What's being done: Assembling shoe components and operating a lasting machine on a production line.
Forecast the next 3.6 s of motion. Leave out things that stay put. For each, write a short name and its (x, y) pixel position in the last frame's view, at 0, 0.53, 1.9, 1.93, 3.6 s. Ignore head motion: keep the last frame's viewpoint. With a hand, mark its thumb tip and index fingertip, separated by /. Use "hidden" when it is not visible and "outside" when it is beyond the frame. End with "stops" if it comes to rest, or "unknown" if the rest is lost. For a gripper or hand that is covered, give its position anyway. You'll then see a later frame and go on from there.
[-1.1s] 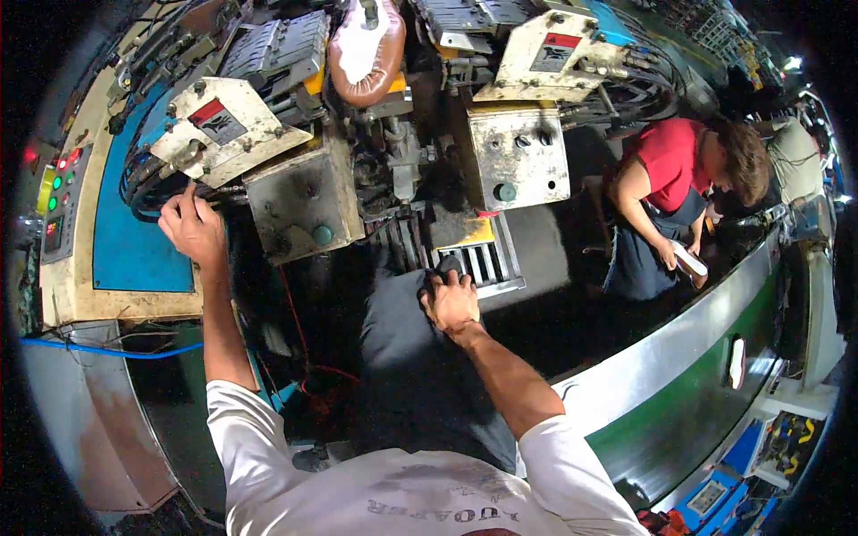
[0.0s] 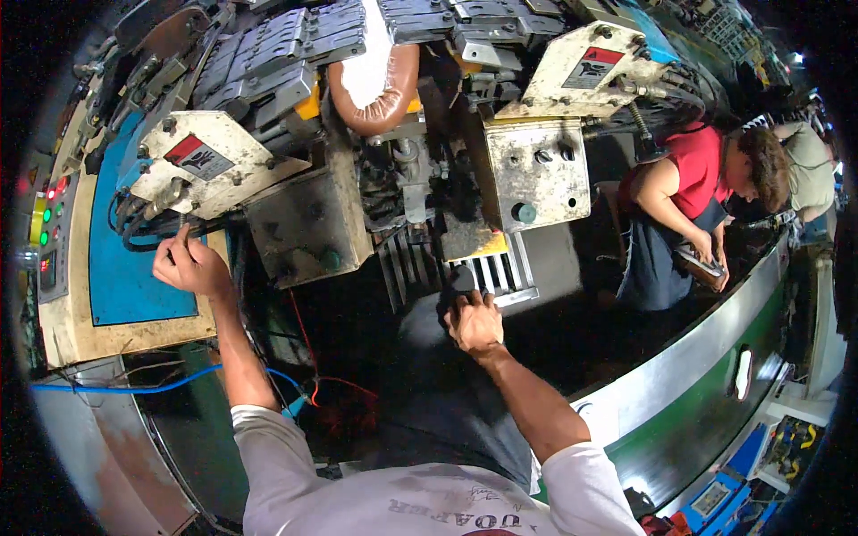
brown leather shoe on a last with white insole: (373, 74) (373, 74) (373, 74) (373, 74) (204, 425)
left hand: (186, 235)/(186, 222) (185, 233)/(185, 222) (280, 178)/(288, 175) (288, 165)/(299, 168) (226, 418)/(209, 413)
right hand: (451, 313)/(462, 303) (450, 315)/(461, 302) (461, 319)/(475, 296) (460, 320)/(473, 297) (480, 314)/(483, 296)

